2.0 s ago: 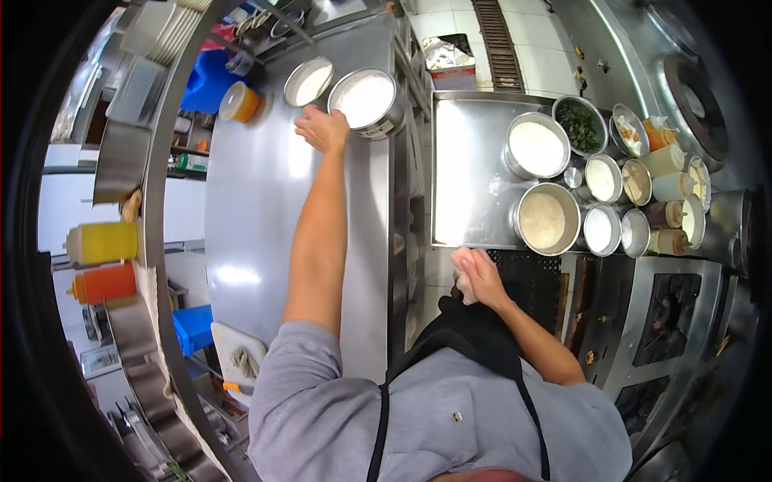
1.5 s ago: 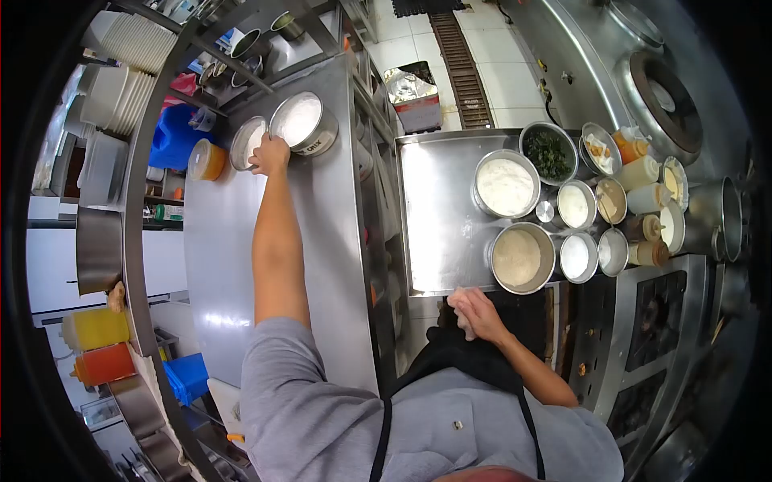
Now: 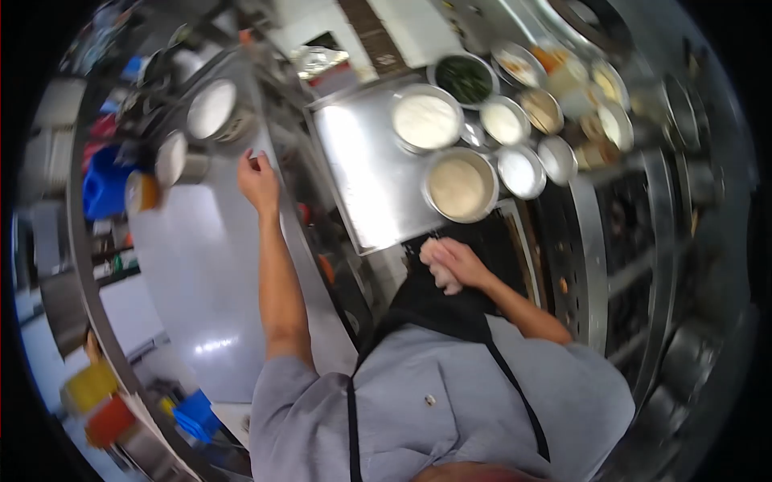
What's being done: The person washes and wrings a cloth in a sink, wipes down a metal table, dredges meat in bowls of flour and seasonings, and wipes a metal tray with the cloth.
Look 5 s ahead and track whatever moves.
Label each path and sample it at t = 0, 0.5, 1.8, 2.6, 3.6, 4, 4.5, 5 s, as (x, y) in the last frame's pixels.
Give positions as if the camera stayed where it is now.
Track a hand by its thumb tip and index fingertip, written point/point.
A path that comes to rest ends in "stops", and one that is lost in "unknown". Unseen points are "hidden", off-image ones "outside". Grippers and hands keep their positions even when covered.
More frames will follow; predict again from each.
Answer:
steel pot of beige crumbs: (460, 184) (441, 190) (308, 340) (316, 348) (315, 362) (295, 360) stops
peach cloth: (440, 268) (487, 275) (303, 322) (297, 336) (271, 358) (279, 351) (266, 337) (290, 313)
left hand: (268, 152)/(259, 151) (411, 202)/(410, 200) (287, 357)/(290, 364) (302, 367)/(314, 380) (298, 379)/(302, 387) (291, 381)/(307, 390) (288, 370)/(294, 378) (269, 377)/(275, 377)
right hand: (436, 253)/(437, 256) (491, 253)/(486, 255) (309, 327)/(304, 315) (308, 337)/(302, 327) (283, 371)/(277, 372) (294, 352)/(287, 346) (270, 344)/(263, 340) (271, 323)/(263, 308)

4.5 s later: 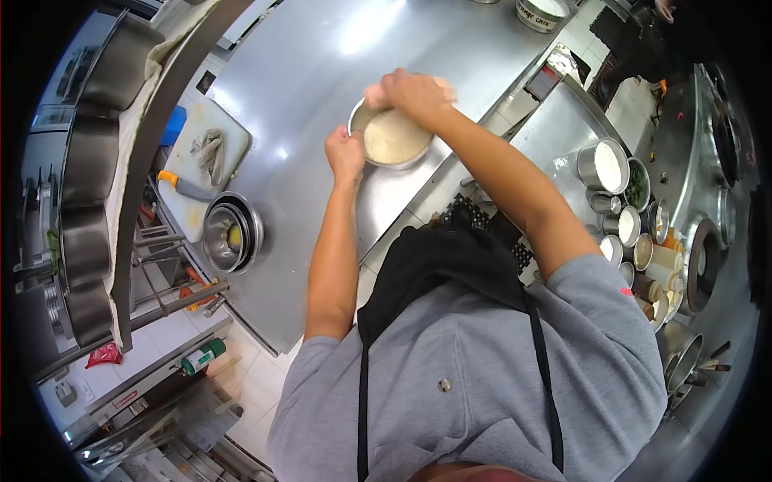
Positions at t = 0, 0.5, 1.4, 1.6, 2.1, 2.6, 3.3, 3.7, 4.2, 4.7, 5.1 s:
steel pot of beige crumbs: (391, 131) (387, 129) (387, 147) (390, 148) (377, 122) (387, 145) (421, 115) (426, 96) (454, 13) (466, 6) (466, 6)
wide steel pot of white flour: (603, 166) (603, 166) (603, 166) (603, 166) (603, 166) (603, 166) (603, 166) (603, 166) (603, 166) (605, 166) (591, 153)
peach cloth: (404, 92) (462, 105) (456, 124) (401, 94) (438, 131) (396, 90) (469, 87) (486, 105) (535, 229) (561, 257) (567, 273)
left hand: (361, 132)/(355, 141) (352, 111)/(342, 121) (341, 145)/(338, 150) (376, 109)/(369, 104) (349, 119)/(347, 125) (381, 112)/(373, 110) (393, 113)/(384, 123) (407, 70)/(404, 74) (438, 14)/(433, 21) (598, 158)/(590, 159) (583, 143)/(576, 145)
right hand: (397, 98)/(395, 90) (449, 88)/(446, 78) (461, 101)/(446, 100) (419, 84)/(400, 88) (430, 144)/(428, 125) (401, 88)/(389, 104) (471, 86)/(455, 89) (480, 106)/(476, 99) (543, 229)/(535, 220) (575, 260)/(564, 252) (583, 271)/(572, 263)

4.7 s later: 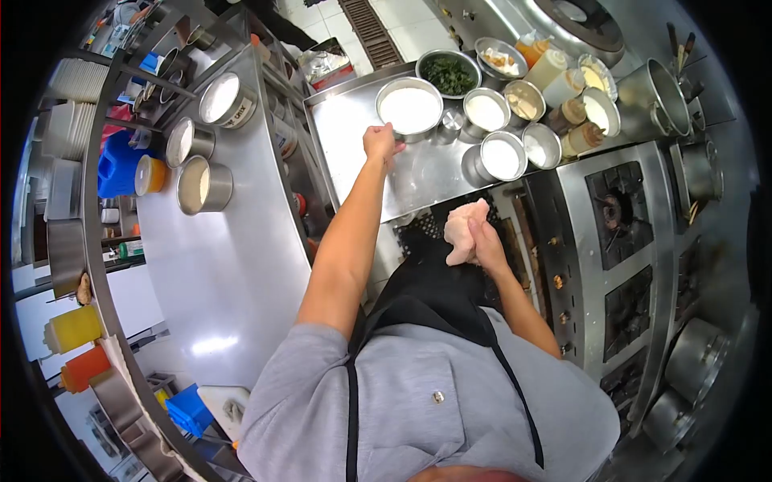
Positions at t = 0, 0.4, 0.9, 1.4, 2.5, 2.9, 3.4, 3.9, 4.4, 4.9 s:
wide steel pot of white flour: (409, 108) (382, 130) (275, 241) (244, 342) (277, 321) (279, 325) (287, 330) (280, 316) (277, 321) (285, 321)
peach cloth: (463, 231) (485, 231) (399, 208) (304, 315) (268, 292) (242, 321) (266, 300) (261, 295) (240, 314) (271, 293)
left hand: (390, 125)/(389, 132) (362, 145)/(364, 149) (265, 268)/(268, 271) (271, 340)/(254, 339) (252, 339)/(256, 339) (250, 327)/(249, 324) (267, 348)/(268, 350) (254, 332)/(257, 331) (243, 321)/(244, 319) (275, 350)/(281, 350)
right hand: (474, 220)/(463, 220) (492, 213)/(480, 215) (393, 183)/(386, 182) (284, 303)/(285, 308) (270, 297)/(273, 284) (248, 322)/(247, 313) (271, 307)/(274, 295) (267, 305)/(274, 292) (246, 316)/(245, 304) (279, 300)/(284, 288)

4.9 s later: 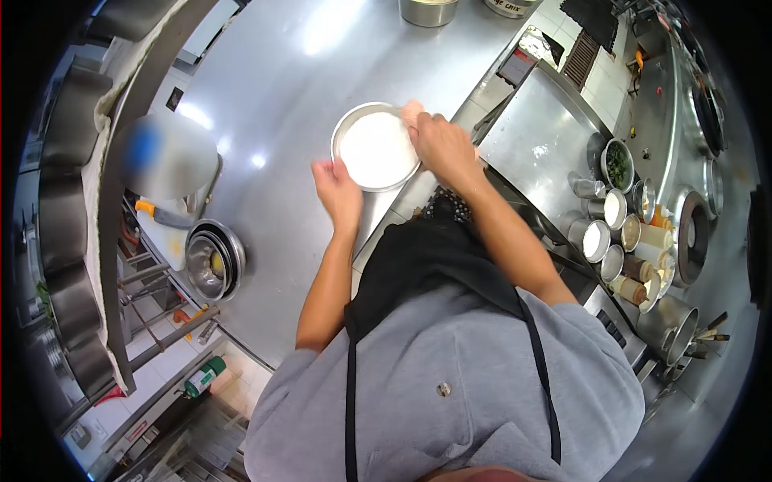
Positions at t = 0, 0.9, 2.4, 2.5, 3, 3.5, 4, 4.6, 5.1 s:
wide steel pot of white flour: (375, 147) (362, 133) (347, 121) (355, 130) (363, 142) (404, 97) (483, 30) (457, 24) (478, 22)
peach cloth: (414, 116) (431, 112) (395, 126) (398, 114) (386, 87) (425, 199) (512, 223) (511, 205) (508, 212)
left hand: (335, 156)/(337, 163) (315, 116)/(310, 119) (311, 130)/(311, 135) (319, 148)/(322, 153) (342, 110)/(338, 118) (369, 90)/(364, 97) (461, 10)/outside (443, 7)/outside (451, 14)/outside
right hand: (414, 128)/(427, 126) (426, 91)/(418, 88) (389, 144)/(394, 125) (392, 129)/(396, 110) (388, 99)/(372, 90) (445, 182)/(435, 170) (534, 218)/(532, 205) (534, 197)/(532, 185) (529, 205)/(528, 192)

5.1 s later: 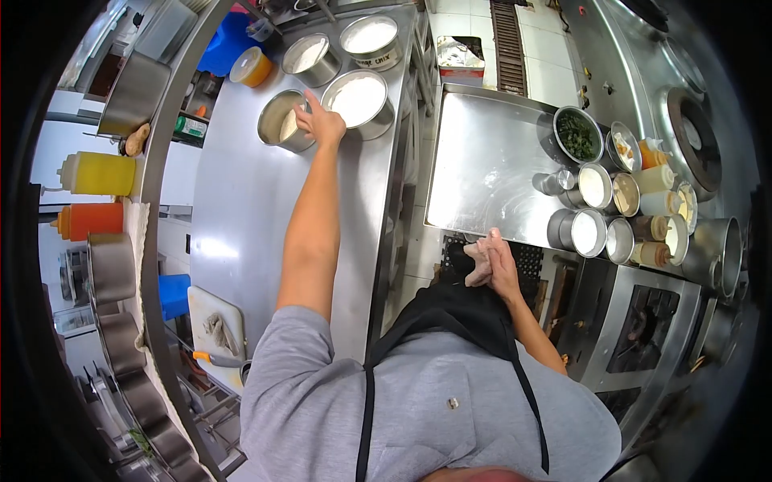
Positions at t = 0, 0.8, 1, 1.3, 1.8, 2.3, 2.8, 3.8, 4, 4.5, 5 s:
labeled metal can of white flour: (372, 42) (372, 42) (372, 42) (372, 42) (372, 42) (369, 41) (353, 40) (352, 54) stops
peach cloth: (480, 260) (485, 262) (466, 256) (378, 276) (323, 320) stops
left hand: (330, 117)/(308, 91) (302, 126)/(281, 127) (353, 174)/(341, 165) (363, 258)/(362, 244) (282, 280)/(270, 270) (313, 70)/(309, 65) (305, 66)/(300, 70) (266, 173)/(254, 176) (303, 294)/(287, 284) (322, 345)/(308, 336) (323, 345)/(313, 336)
right hand: (490, 250)/(488, 235) (497, 252)/(494, 242) (470, 239)/(466, 231) (430, 264)/(418, 253) (416, 247)/(416, 233) (383, 38)/(392, 36) (370, 40)/(379, 34) (406, 182)/(409, 183) (442, 287)/(444, 285) (386, 308)/(391, 298) (381, 297)/(382, 289)

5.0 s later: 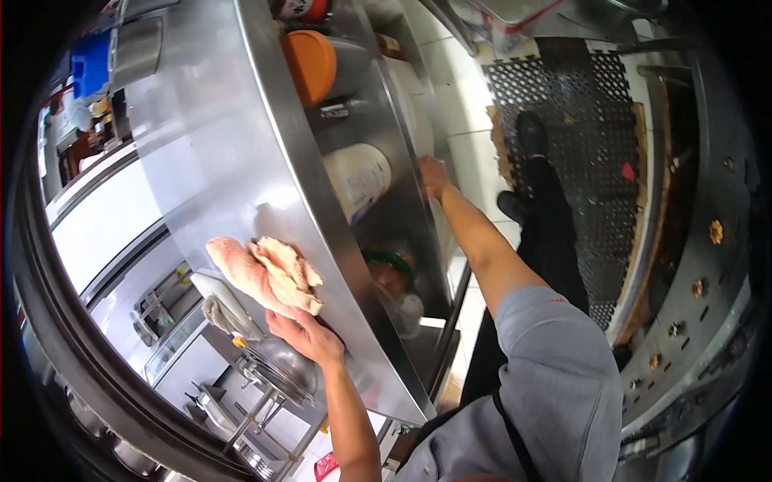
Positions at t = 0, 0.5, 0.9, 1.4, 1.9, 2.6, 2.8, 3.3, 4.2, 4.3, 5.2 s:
peach cloth: (267, 275) (267, 275) (276, 262) hidden outside outside (183, 161) (194, 179) (206, 171) (171, 65) hidden
large metal tray: (420, 145) (461, 153) (633, 195) hidden hidden hidden hidden hidden hidden hidden hidden
left hand: (296, 309)/(283, 296) (297, 309)/(276, 297) (265, 272)/(229, 259) unknown
right hand: (418, 176)/(417, 163) (501, 146)/(499, 138) (731, 261)/(728, 236) unknown

